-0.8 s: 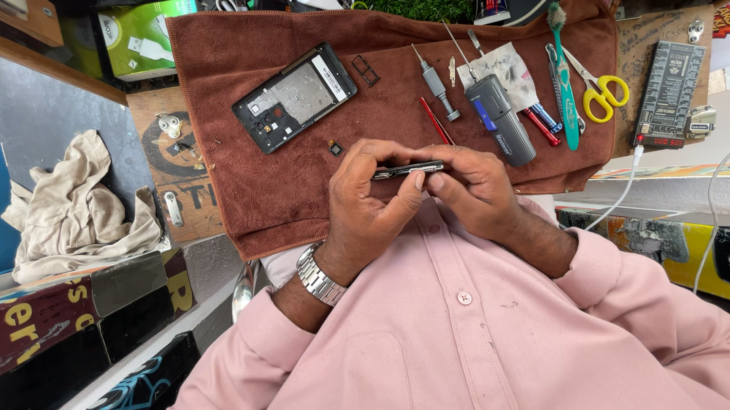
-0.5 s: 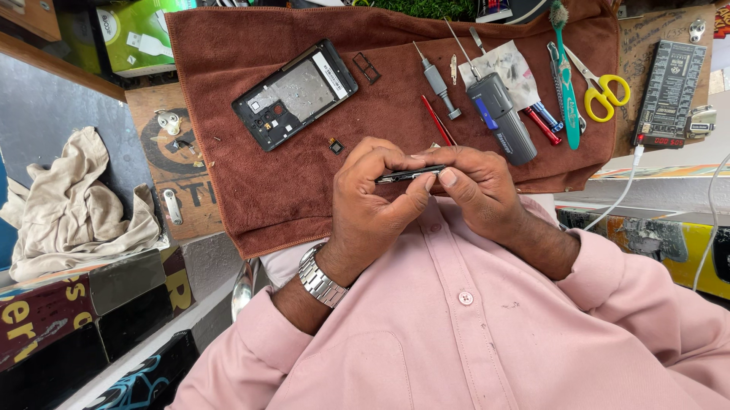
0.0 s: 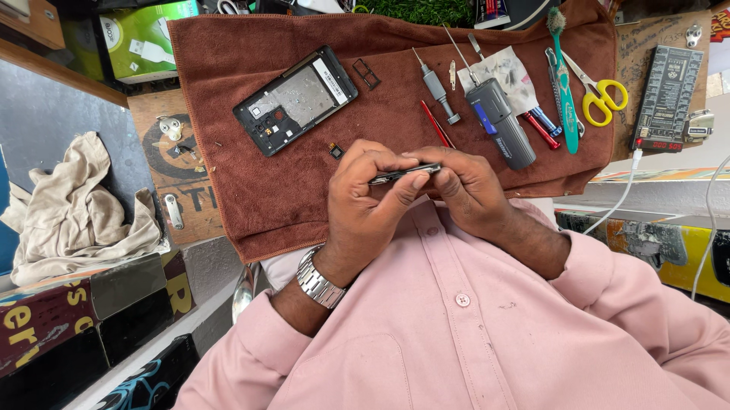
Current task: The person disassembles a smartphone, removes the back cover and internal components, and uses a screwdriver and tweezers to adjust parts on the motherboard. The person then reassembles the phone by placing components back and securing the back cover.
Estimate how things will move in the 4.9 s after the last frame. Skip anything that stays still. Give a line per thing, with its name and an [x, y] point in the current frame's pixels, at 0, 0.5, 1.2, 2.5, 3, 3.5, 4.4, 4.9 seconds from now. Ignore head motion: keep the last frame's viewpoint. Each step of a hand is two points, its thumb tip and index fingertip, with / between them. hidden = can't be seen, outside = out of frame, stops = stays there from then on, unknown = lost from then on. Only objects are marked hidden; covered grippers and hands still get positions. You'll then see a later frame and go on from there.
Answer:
opened smartphone with exposed battery and motherboard: [407, 173] [413, 172] [423, 183] [420, 157] [421, 166] [409, 165] [372, 179] [359, 190]
left hand: [421, 176]/[408, 165] [409, 170]/[408, 152] [418, 177]/[418, 167] [392, 152]/[398, 131] [412, 168]/[413, 151] [406, 175]/[398, 161] [360, 153]/[351, 142] [299, 112]/[293, 107]
right hand: [438, 174]/[409, 158] [436, 177]/[430, 159] [428, 187]/[422, 168] [457, 148]/[451, 127] [431, 170]/[437, 141] [433, 168]/[438, 133] [456, 139]/[458, 119] [439, 133]/[450, 116]

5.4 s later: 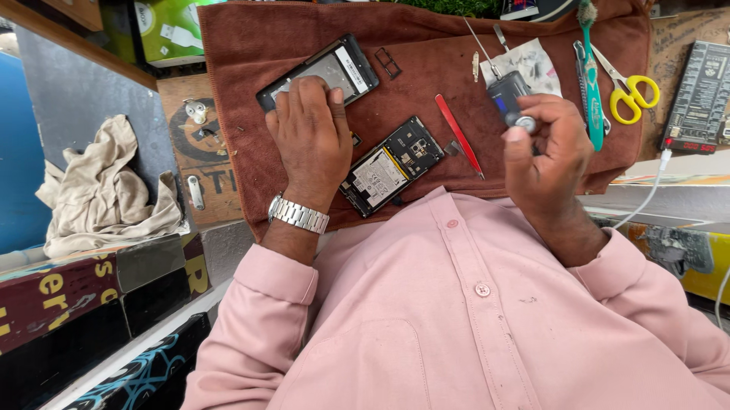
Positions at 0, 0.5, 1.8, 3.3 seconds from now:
gray precision screwdriver: [519, 124] [476, 139] [453, 141] hidden
left hand: [342, 91]/[330, 90] [426, 163]/[420, 152] [414, 157]/[416, 147] [319, 113]/[315, 82]
right hand: [520, 124]/[528, 117] [534, 121]/[513, 119] [446, 147]/[465, 128] [396, 155]/[388, 140]

